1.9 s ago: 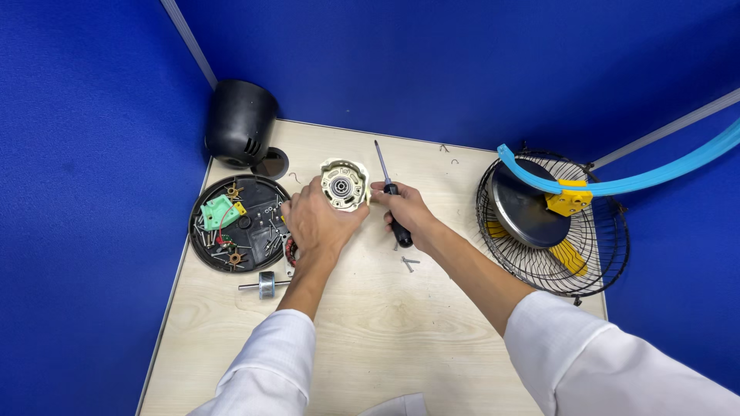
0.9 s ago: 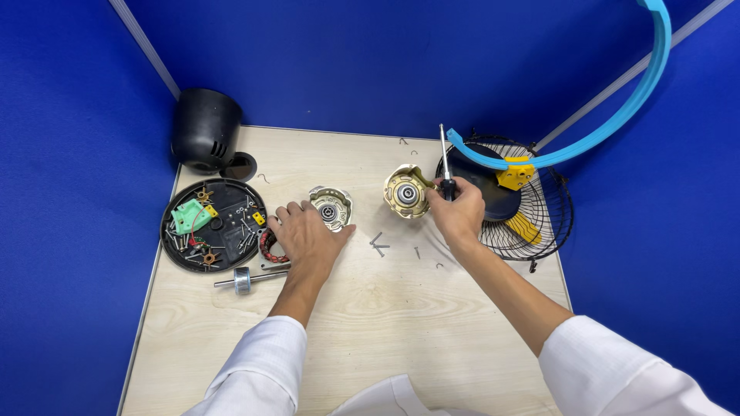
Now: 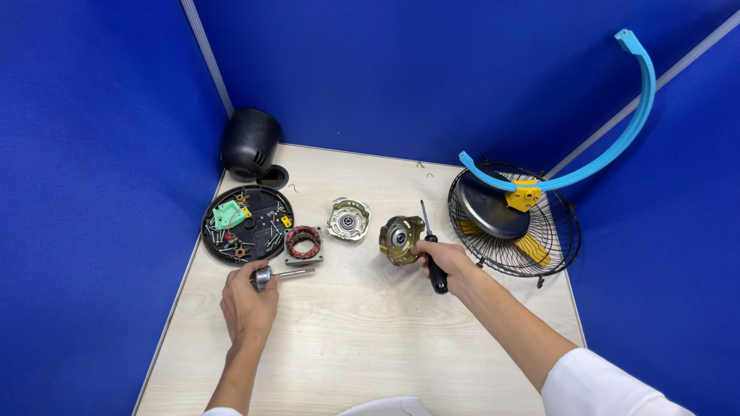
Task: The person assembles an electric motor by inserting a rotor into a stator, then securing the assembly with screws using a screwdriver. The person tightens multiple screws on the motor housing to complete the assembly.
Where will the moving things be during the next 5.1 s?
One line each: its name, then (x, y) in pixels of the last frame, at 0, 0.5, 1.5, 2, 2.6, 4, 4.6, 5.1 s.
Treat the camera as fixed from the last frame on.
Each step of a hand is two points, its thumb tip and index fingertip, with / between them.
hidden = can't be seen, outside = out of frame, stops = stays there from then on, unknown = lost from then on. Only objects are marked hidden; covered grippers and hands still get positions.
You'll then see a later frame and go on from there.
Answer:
black-handled screwdriver: (432, 245) (431, 250) (421, 227) (426, 220) (425, 216) (443, 200) (438, 208) (428, 224)
brass-colored motor end cover: (401, 239) (402, 234) (394, 225) (403, 222) (399, 214) (402, 195) (415, 190) (406, 208)
metal rotor with shaft: (264, 277) (308, 289) (384, 231) (393, 221) (391, 215) (380, 193) (393, 183) (400, 204)
left hand: (274, 278)/(263, 263) (301, 283)/(316, 273) (380, 213)/(381, 211) (388, 205)/(387, 203) (395, 205)/(387, 197) (383, 184)/(374, 181) (395, 180)/(389, 167) (407, 212)/(401, 189)
right hand: (416, 248)/(416, 255) (417, 239)/(419, 245) (397, 219)/(404, 237) (404, 214)/(407, 226) (403, 218)/(408, 226) (415, 188)/(412, 202) (424, 200)/(418, 215) (423, 205)/(402, 224)

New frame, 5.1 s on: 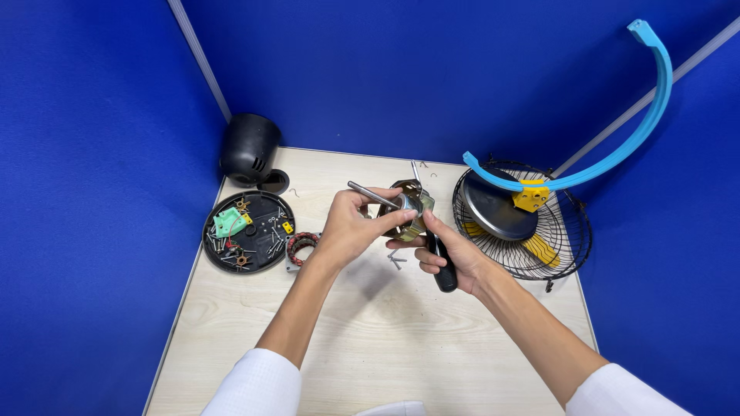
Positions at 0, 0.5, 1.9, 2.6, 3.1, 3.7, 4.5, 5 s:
black-handled screwdriver: (432, 228) (457, 231) (449, 228) (443, 221) (446, 226) (440, 250) (446, 257) (448, 261)
brass-colored motor end cover: (409, 211) (432, 215) (427, 214) (418, 211) (434, 211) (434, 217) (430, 217) hidden
metal rotor with shaft: (404, 208) (424, 212) (420, 211) (413, 204) (407, 198) (425, 205) (435, 213) (436, 214)
stator with red windings: (302, 250) (302, 250) (359, 211) (395, 212) (419, 201) (429, 203) (438, 211) (439, 212)
left hand: (410, 216)/(403, 193) (358, 210)/(343, 202) (359, 182)/(361, 213) (402, 185)/(394, 197) (428, 203)/(398, 188) (463, 224)/(410, 177) (450, 250)/(425, 182) (454, 245)/(436, 191)
right hand: (427, 208)/(406, 228) (441, 217)/(439, 231) (439, 211)/(433, 228) (422, 212)/(420, 228) (444, 200)/(423, 222) (464, 204)/(427, 231) (471, 201)/(429, 226) (472, 199)/(430, 230)

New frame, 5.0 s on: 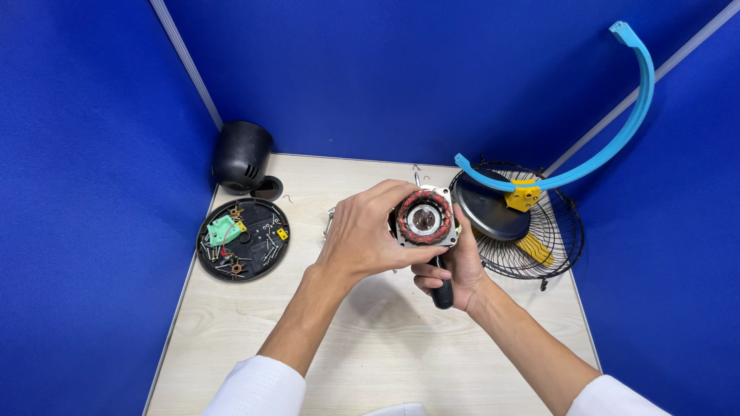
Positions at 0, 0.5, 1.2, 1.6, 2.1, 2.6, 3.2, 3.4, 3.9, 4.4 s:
black-handled screwdriver: (437, 265) (442, 265) (426, 278) (426, 276) (426, 281) (437, 291) (437, 276) (432, 273) (438, 269) (447, 256)
brass-colored motor end cover: hidden hidden hidden hidden hidden (419, 255) (421, 257) (420, 257) (424, 256) (434, 233)
silvery motor end cover: (331, 222) (331, 222) (331, 222) (331, 222) (331, 222) (331, 222) (331, 222) (343, 210) (351, 231) (335, 195)
metal rotor with shaft: (423, 218) (424, 218) (416, 213) (423, 206) (426, 209) (413, 244) (418, 243) (415, 238) (421, 236) (431, 210)
stator with red windings: (423, 218) (424, 217) (417, 213) (426, 204) (430, 208) (415, 242) (418, 243) (416, 239) (421, 237) (431, 212)
left hand: (441, 250)/(421, 196) (440, 246)/(422, 193) (441, 238)/(417, 188) (457, 236)/(426, 178) (455, 244)/(421, 171) (440, 273)/(407, 210) (361, 230)/(326, 213) (343, 233)/(319, 229) (337, 239)/(341, 242) (325, 195)/(333, 203)
right hand: (459, 202)/(418, 234) (454, 195)/(425, 230) (449, 198)/(408, 225) (454, 188)/(413, 220) (459, 210)/(417, 215) (448, 219)/(413, 255) (439, 223)/(404, 248) (437, 220)/(400, 246) (444, 219)/(402, 245) (458, 199)/(421, 220)

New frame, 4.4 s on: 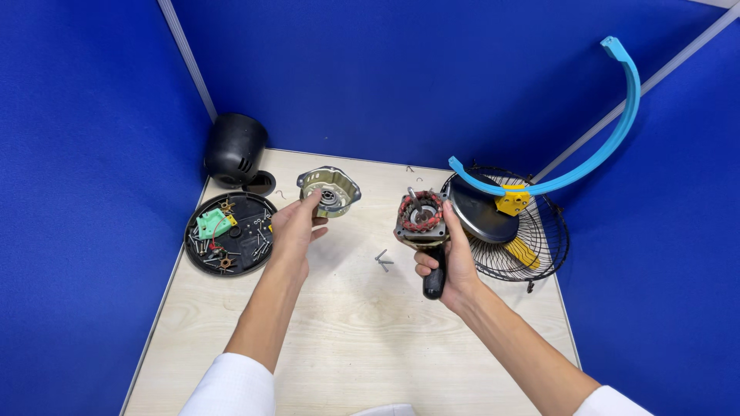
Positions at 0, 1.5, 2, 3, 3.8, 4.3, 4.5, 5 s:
black-handled screwdriver: (435, 260) (425, 248) (421, 247) (413, 241) (423, 235) (422, 231) (416, 236) (411, 244)
silvery motor end cover: (328, 193) (389, 227) (390, 220) (369, 236) (381, 232) (382, 229) (380, 228) (376, 236)
metal rotor with shaft: (421, 214) (369, 220) (379, 211) (373, 239) (386, 232) (387, 228) (385, 227) (381, 234)
stator with red windings: (421, 216) (407, 223) (405, 223) (367, 235) (376, 232) (378, 229) (377, 228) (372, 236)
left hand: (317, 195)/(325, 204) (387, 217)/(373, 206) (404, 217)/(379, 195) (392, 245)/(349, 222) (379, 236)/(358, 219) (377, 228)/(361, 216) (374, 228)/(359, 216) (378, 229)/(361, 223)
right hand: (448, 204)/(411, 224) (401, 220)/(405, 238) (434, 212)/(406, 234) (393, 231)/(388, 242) (403, 224)/(403, 243) (402, 221)/(403, 244) (400, 226)/(400, 245) (391, 236)/(392, 254)

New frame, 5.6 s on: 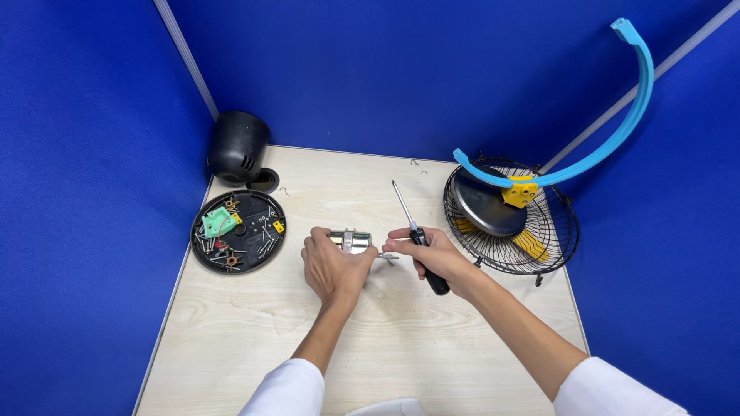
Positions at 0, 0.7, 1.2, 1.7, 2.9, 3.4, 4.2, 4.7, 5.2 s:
long silver screw: hidden hidden (385, 246) (388, 247) (386, 248) (396, 246) (381, 253) (393, 248) (395, 259)
long silver screw: hidden hidden hidden hidden (381, 241) (391, 241) (386, 245) (383, 248) (383, 279)
left hand: (375, 252)/(330, 236) (394, 251)/(341, 236) (315, 232)/(298, 223) (276, 237)/(263, 237) (373, 240)/(370, 235) (386, 244)/(387, 239) (377, 233)/(383, 266) (392, 247)/(392, 249) (389, 242)/(395, 273)
right hand: (388, 247)/(390, 243) (386, 243)/(387, 245) (395, 232)/(396, 231) (393, 230)/(397, 230) (389, 214)/(391, 244) (396, 230)/(397, 258) (389, 248)/(392, 265) (399, 239)/(401, 258) (403, 256)/(402, 259)

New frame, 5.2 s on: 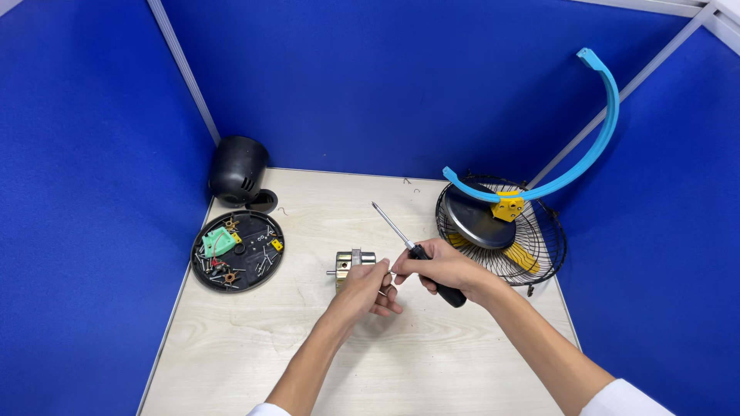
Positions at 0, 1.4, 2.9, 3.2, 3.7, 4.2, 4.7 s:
black-handled screwdriver: (419, 253) (435, 251) (425, 259) (420, 259) (417, 264) (419, 262) (412, 256)
long silver screw: (382, 294) hidden (387, 268) (379, 263) stops
left hand: (386, 257)/(393, 287) (394, 245)/(400, 266) (389, 270)/(392, 268) (381, 269)/(388, 284) (381, 266)/(385, 294) (384, 264)/(385, 280) (375, 269)/(381, 288)

